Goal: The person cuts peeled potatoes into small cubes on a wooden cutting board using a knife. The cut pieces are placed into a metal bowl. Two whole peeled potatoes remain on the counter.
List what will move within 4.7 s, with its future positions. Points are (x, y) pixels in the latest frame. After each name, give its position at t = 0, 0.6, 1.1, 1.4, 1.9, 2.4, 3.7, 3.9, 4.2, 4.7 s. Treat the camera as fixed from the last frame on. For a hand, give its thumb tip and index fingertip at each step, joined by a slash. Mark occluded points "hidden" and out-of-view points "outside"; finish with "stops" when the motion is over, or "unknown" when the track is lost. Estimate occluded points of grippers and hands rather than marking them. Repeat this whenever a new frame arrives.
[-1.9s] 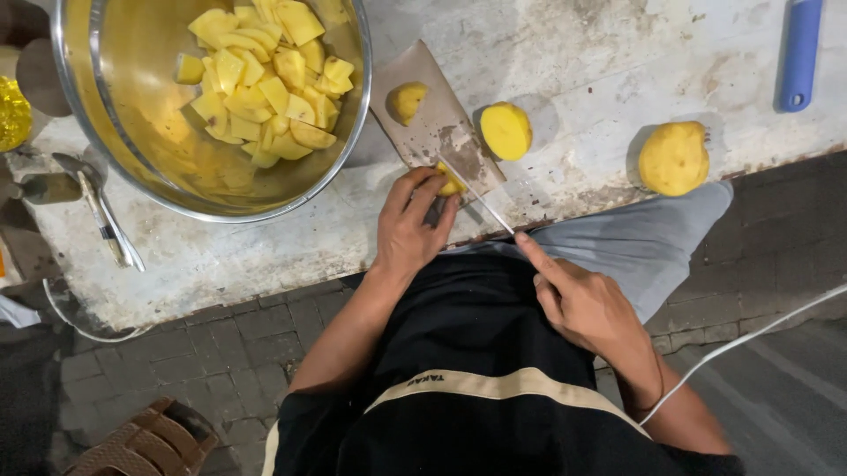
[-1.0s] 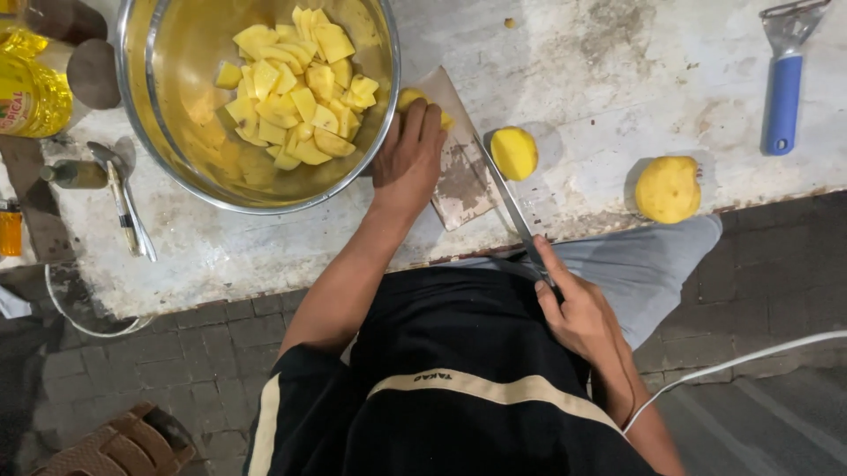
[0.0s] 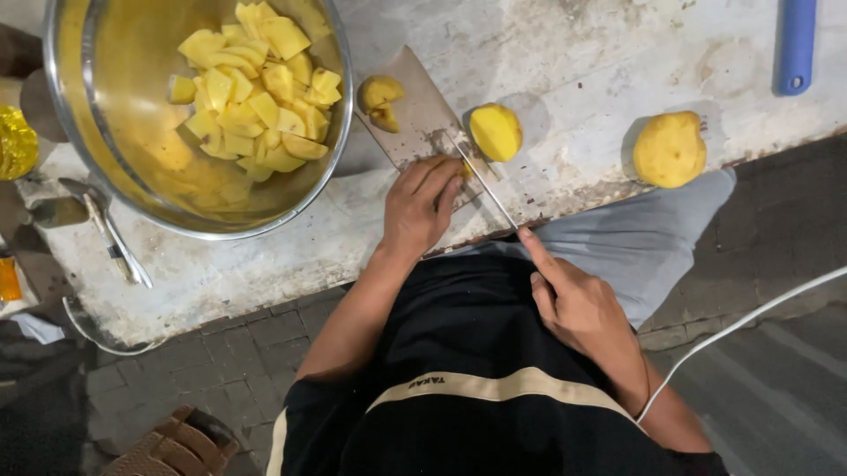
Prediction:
kitchen knife: (500, 208) (500, 204) (493, 197) (493, 203) (508, 222) (500, 216) (500, 215) (497, 215) (493, 215) (513, 238)
right hand: (542, 279)/(524, 232) (542, 282)/(521, 228) (537, 273)/(514, 218) (545, 283)/(520, 230) (558, 309)/(541, 263) (550, 295)/(525, 241) (551, 293)/(530, 246) (550, 294)/(527, 244) (545, 290)/(520, 237) (575, 321)/(551, 267)

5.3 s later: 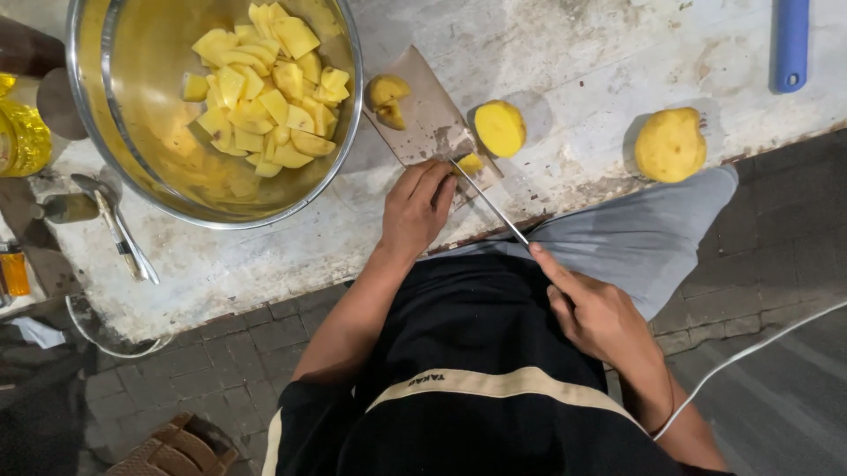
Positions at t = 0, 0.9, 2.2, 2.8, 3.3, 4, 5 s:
kitchen knife: (504, 218) (500, 219) (543, 224) (529, 225) (528, 214) (498, 204) (498, 210)
peeled potato wedge: (466, 164) (464, 161) (359, 184) hidden hidden hidden hidden
peeled potato wedge: (390, 116) (390, 116) (390, 116) (387, 119) (463, 159) (464, 164) (467, 166)
left hand: (455, 176)/(454, 163) (450, 176)/(476, 163) (379, 188)/(365, 172) (377, 161)/(376, 123) (461, 174)/(457, 158) (464, 174)/(468, 168) (457, 175)/(463, 171)
right hand: (557, 294)/(534, 246) (555, 292)/(528, 244) (580, 294)/(573, 241) (565, 298)/(557, 243) (555, 285)/(550, 233) (542, 277)/(521, 227) (546, 285)/(522, 236)

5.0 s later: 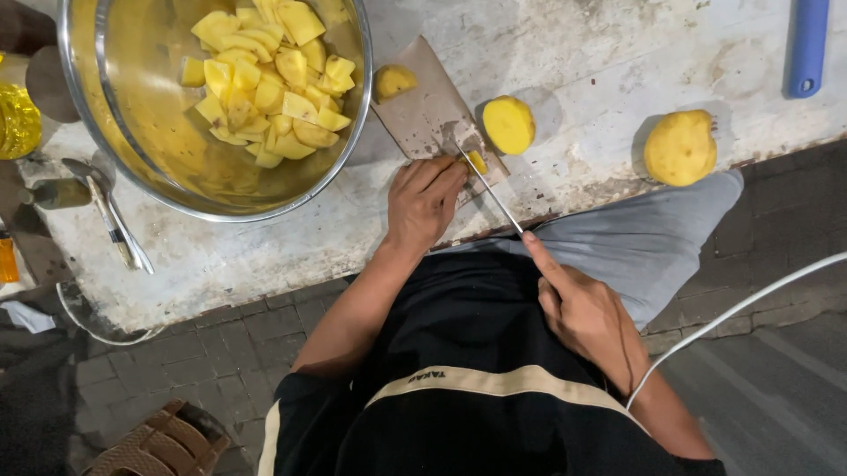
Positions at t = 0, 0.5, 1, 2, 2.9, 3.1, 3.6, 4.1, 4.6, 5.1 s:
kitchen knife: (504, 209) (503, 206) (499, 210) (565, 222) (548, 209) (558, 206) (535, 205) (540, 217) (515, 208) (511, 204)
peeled potato wedge: (472, 163) (479, 159) (481, 155) (496, 175) (504, 182) (489, 171) (297, 119) hidden hidden hidden
peeled potato chunk: (393, 82) (393, 82) (393, 82) (393, 82) (393, 82) (393, 82) (393, 82) (390, 81) (455, 153) (460, 155)
left hand: (464, 172)/(470, 168) (463, 174)/(470, 167) (460, 173)/(466, 167) (483, 190)/(501, 144) (512, 186)/(490, 177) (495, 184)/(481, 184) (325, 116)/(304, 107) (397, 121)/(392, 79) (456, 170)/(446, 149) (455, 173)/(461, 146)
right hand: (550, 286)/(527, 236) (547, 280)/(526, 229) (545, 289)/(523, 235) (583, 290)/(587, 230) (565, 289)/(572, 230) (573, 290)/(584, 234) (559, 286)/(564, 229) (561, 288)/(565, 230) (544, 281)/(537, 226) (542, 279)/(535, 225)

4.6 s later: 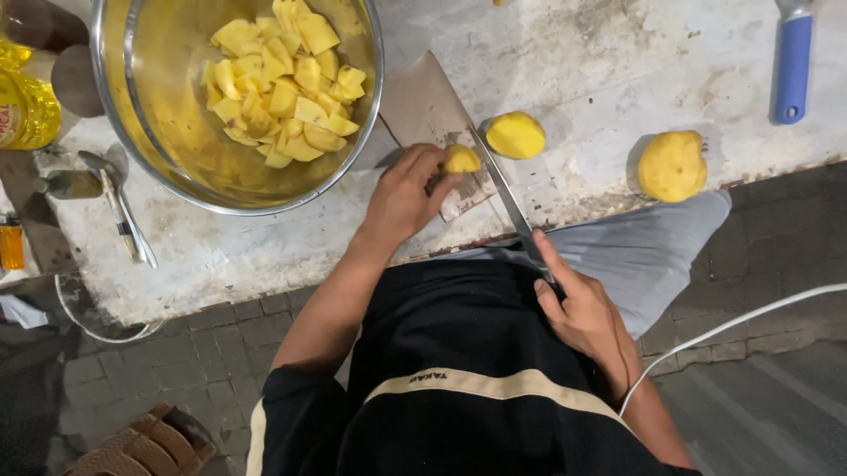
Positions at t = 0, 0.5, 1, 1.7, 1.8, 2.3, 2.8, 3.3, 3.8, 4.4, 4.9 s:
kitchen knife: (516, 214) (512, 211) (515, 213) (519, 211) (520, 212) (522, 215) (505, 218) (500, 222) (496, 223) (487, 214) (507, 222)
peeled potato chunk: (459, 160) (464, 162) (465, 166) (448, 160) (443, 150) (427, 156) (457, 179) (462, 176) stops
small potato wedge: hidden hidden hidden (458, 144) (452, 139) (417, 94) stops
left hand: (460, 175)/(451, 154) (459, 178)/(466, 152) (473, 179)/(464, 153) (471, 164)/(450, 132) (461, 147)/(446, 126) (454, 153)/(422, 131) (458, 190)/(454, 172) (465, 181)/(465, 171) (463, 180)/(460, 172) (458, 183)/(460, 171) (475, 181)/(480, 170)
right hand: (542, 285)/(536, 232) (540, 284)/(535, 231) (544, 285)/(538, 233) (546, 284)/(540, 230) (548, 284)/(542, 231) (544, 285)/(542, 230) (544, 284)/(531, 240) (547, 290)/(528, 244) (550, 294)/(526, 242) (533, 280)/(510, 232) (546, 279)/(517, 239)

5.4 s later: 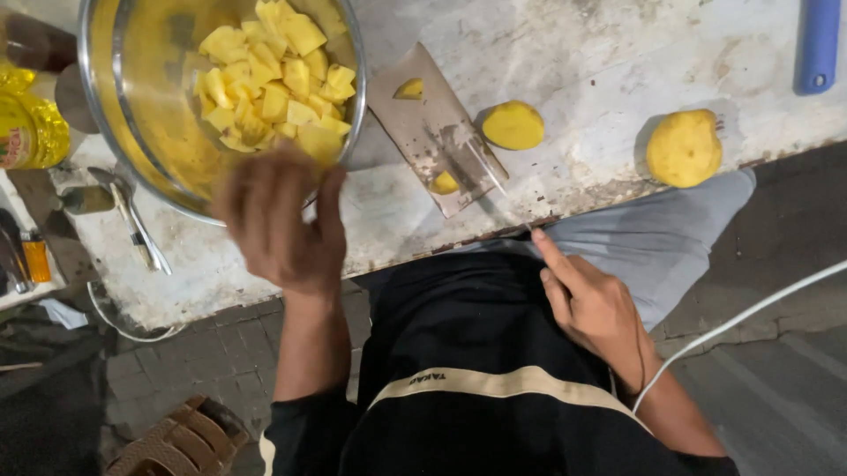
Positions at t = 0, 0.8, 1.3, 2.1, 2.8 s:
kitchen knife: (510, 200) (483, 219) (482, 215) (504, 210) (480, 223)
left hand: (346, 165)/(322, 166) (448, 188)/(446, 179) (446, 190)/(449, 182) (380, 192)/(393, 189) (443, 192)/(442, 186)
right hand: (548, 272)/(529, 237) (530, 285)/(506, 246) (529, 283)/(506, 237) (548, 277)/(525, 240) (527, 285)/(505, 244)

